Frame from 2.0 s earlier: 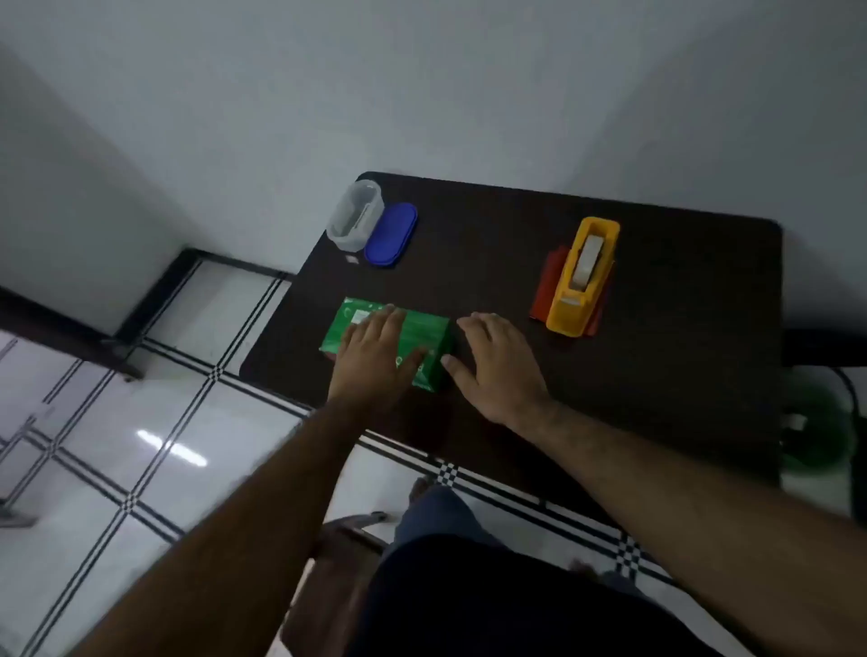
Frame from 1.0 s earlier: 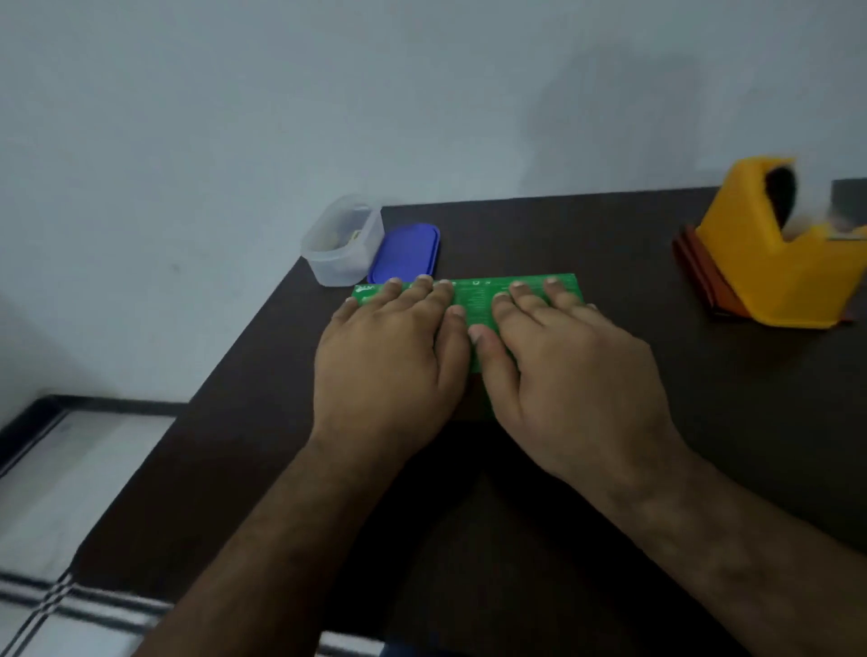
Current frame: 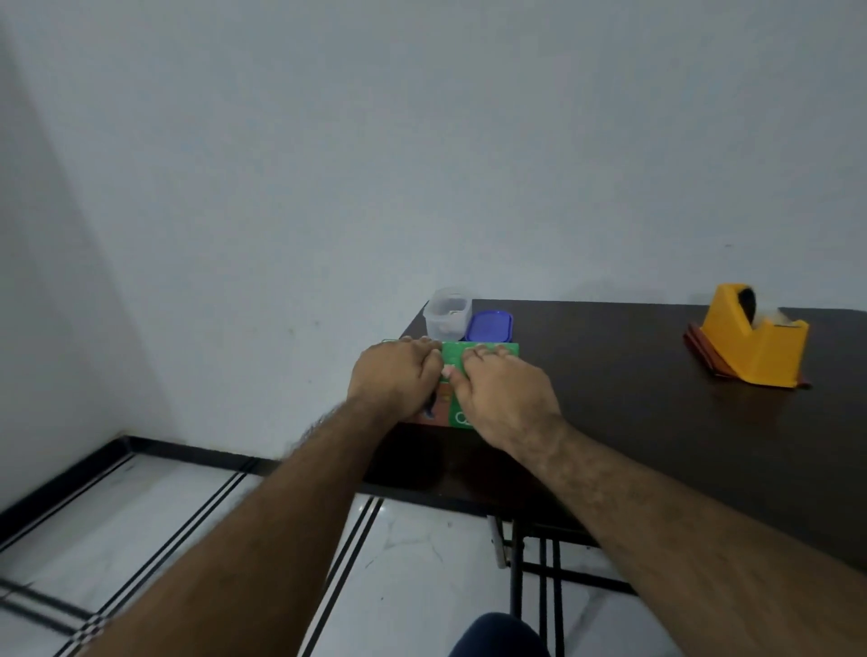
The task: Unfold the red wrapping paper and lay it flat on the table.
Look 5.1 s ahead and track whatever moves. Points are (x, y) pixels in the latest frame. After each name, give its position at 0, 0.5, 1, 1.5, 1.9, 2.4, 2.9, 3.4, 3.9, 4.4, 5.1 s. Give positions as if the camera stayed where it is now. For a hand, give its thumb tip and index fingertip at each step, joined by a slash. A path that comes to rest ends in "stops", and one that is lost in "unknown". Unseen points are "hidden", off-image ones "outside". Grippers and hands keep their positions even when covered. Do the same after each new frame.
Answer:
green Paseo tissue box: (447, 382) (425, 378) stops
red and silver foil wrapping paper: (706, 352) (705, 353) (705, 353) (702, 362) (668, 350) (645, 321) (667, 366) (643, 327) (652, 364) (652, 365) (667, 370)
yellow tape dispenser: (753, 340) (753, 340) (753, 325) (774, 320) (781, 327) stops
left hand: (436, 349)/(437, 343) (636, 349)/(621, 353) (728, 347)/(700, 359) (693, 360)/(690, 365) (642, 353)/(634, 355) (626, 349)/(619, 350) (665, 317)/(644, 330) (609, 301)/(614, 296) (582, 297)/(600, 293) (563, 295)/(581, 287) (624, 256)/(605, 238)
right hand: (447, 365)/(467, 354) (681, 326)/(690, 320) (740, 343)/(781, 345) (755, 334)/(793, 344) (750, 344)/(795, 350) (685, 325)/(714, 263) (723, 341)/(692, 316) (755, 331)/(709, 312) (688, 340)/(739, 264) (699, 311)/(694, 307) (715, 253)/(684, 259)

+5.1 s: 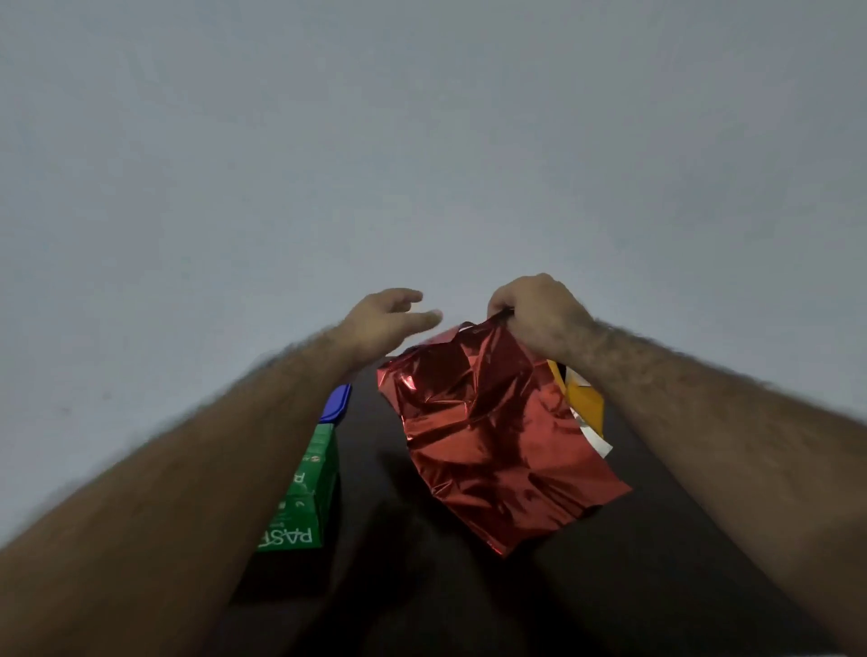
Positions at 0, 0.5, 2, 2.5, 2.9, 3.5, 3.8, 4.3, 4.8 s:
red and silver foil wrapping paper: (494, 431) (486, 419) (445, 545) (469, 522) (463, 531) (461, 518) (461, 512) (472, 504) (472, 504)
left hand: (435, 323)/(422, 301) (422, 322)/(423, 320) (356, 585)/(373, 543) (323, 649)/(377, 583) (377, 507)/(422, 491) (403, 472)/(405, 462) (397, 472)/(410, 446) (508, 476)/(490, 438) (512, 481)/(493, 441)
right hand: (518, 318)/(493, 323) (449, 269)/(459, 265) (400, 496)/(437, 484) (436, 437)/(435, 412) (403, 499)/(434, 443) (420, 494)/(462, 439) (418, 487)/(463, 435) (545, 403)/(610, 356) (561, 408)/(599, 394)

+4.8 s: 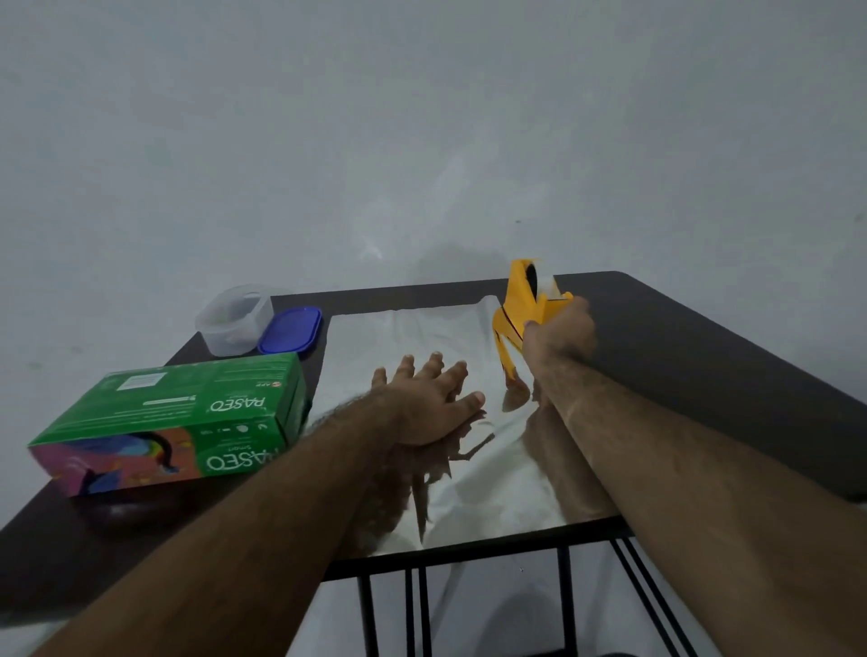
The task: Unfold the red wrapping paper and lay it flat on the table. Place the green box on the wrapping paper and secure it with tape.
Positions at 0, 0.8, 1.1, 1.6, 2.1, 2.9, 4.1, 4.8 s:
green Paseo tissue box: (176, 421) (176, 421) (176, 421) (189, 432) (199, 348) (434, 337) (436, 354) (436, 353)
left hand: (480, 395)/(463, 360) (460, 381)/(447, 345) (365, 360)/(373, 335) (268, 462)/(269, 345) (294, 398)/(288, 279) (385, 306)/(371, 321) (380, 358)/(371, 343) (339, 348)/(332, 334)
right hand: (531, 324)/(568, 308) (486, 344)/(547, 293) (385, 371)/(427, 334) (341, 402)/(389, 379) (368, 326)/(382, 345) (491, 305)/(495, 317) (497, 364)/(505, 317) (533, 335)/(523, 319)

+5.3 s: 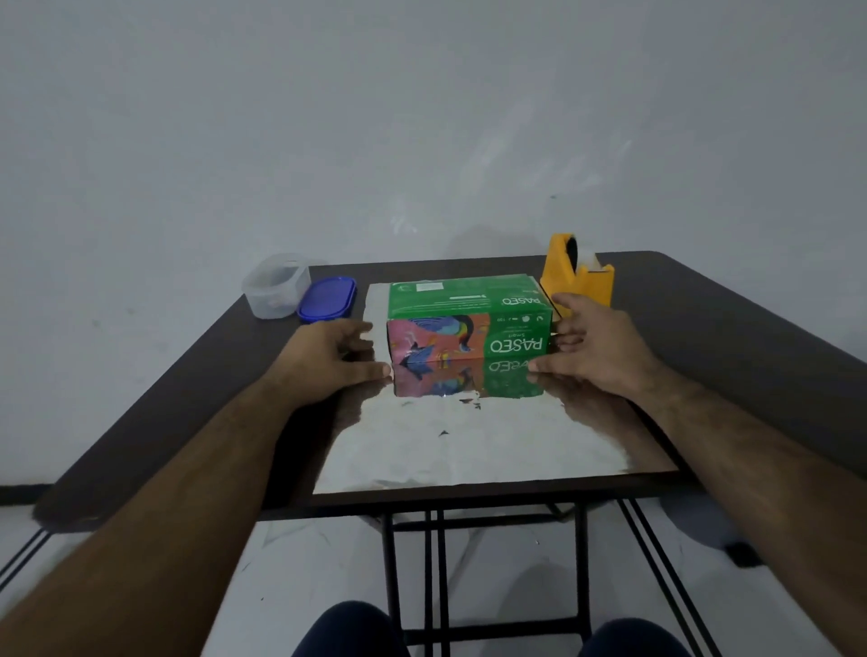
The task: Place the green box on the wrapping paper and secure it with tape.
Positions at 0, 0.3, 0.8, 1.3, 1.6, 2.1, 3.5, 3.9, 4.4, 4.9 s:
red and silver foil wrapping paper: (477, 390) (477, 390) (477, 390) (477, 390) (477, 390) (477, 390) (479, 407) (470, 388) (460, 388) (459, 385)
left hand: (388, 373)/(372, 329) (378, 372)/(364, 337) (378, 349)/(357, 305) (401, 340)/(373, 292) (398, 340)/(394, 298) (394, 360)/(385, 291) (405, 327)/(409, 297) (406, 325)/(409, 299) (405, 327)/(408, 300) (411, 303)/(416, 229)
right hand: (534, 373)/(554, 297) (524, 376)/(543, 300) (518, 361)/(536, 294) (506, 316)/(524, 283) (502, 337)/(505, 286) (496, 378)/(519, 289) (477, 289)/(467, 285) (471, 273)/(460, 250) (463, 264)/(449, 249) (462, 324)/(451, 288)

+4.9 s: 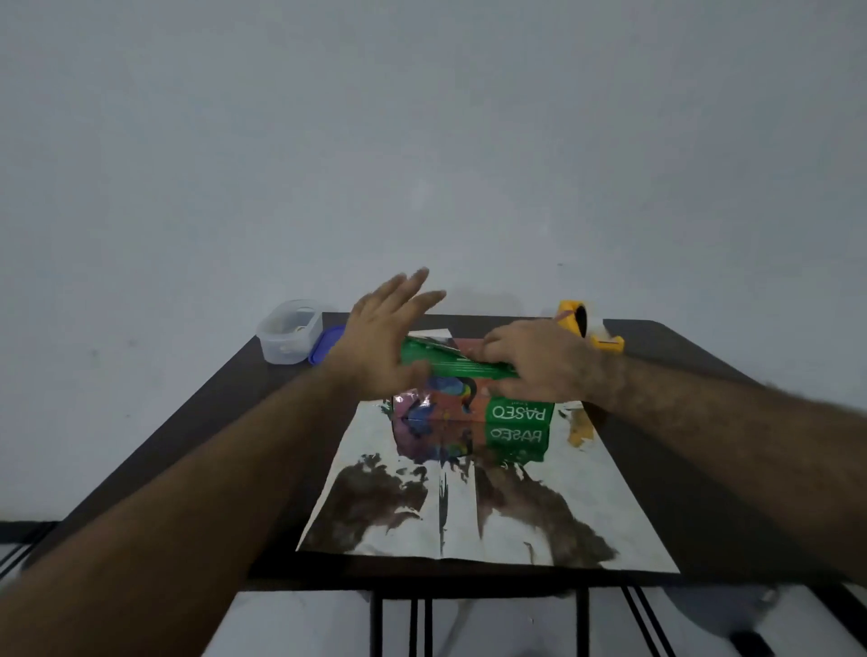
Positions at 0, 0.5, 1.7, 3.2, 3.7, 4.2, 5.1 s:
red and silver foil wrapping paper: (477, 451) (475, 454) (475, 451) (458, 453) stops
left hand: (431, 364)/(439, 293) (396, 351)/(408, 341) (452, 386)/(468, 324) (449, 386)/(462, 347) stops
right hand: (479, 387)/(467, 350) (484, 388)/(464, 348) (483, 389)/(476, 349) (561, 328)/(519, 272) (544, 366)/(512, 339) (559, 350)/(528, 337) (557, 330)/(544, 322)

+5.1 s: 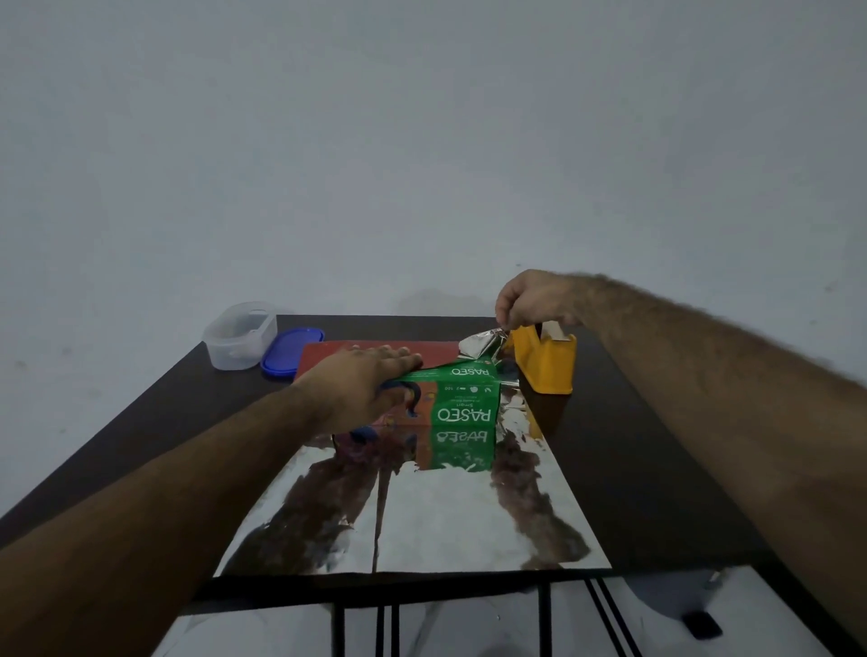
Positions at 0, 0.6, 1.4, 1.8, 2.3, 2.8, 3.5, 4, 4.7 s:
left hand: (407, 389)/(421, 348) (409, 387)/(421, 348) (409, 388)/(417, 343) (403, 388)/(387, 363) (402, 384)/(392, 364) (397, 388)/(384, 370) (393, 390)/(384, 372) (391, 389)/(385, 365) (392, 387)/(380, 374)
right hand: (513, 329)/(500, 322) (507, 353)/(483, 338) (457, 401)/(458, 362) (454, 394)/(476, 374) (462, 394)/(494, 390) (490, 402)/(534, 395) (511, 354)/(488, 314) (548, 342)/(520, 318) (423, 392)/(420, 358)

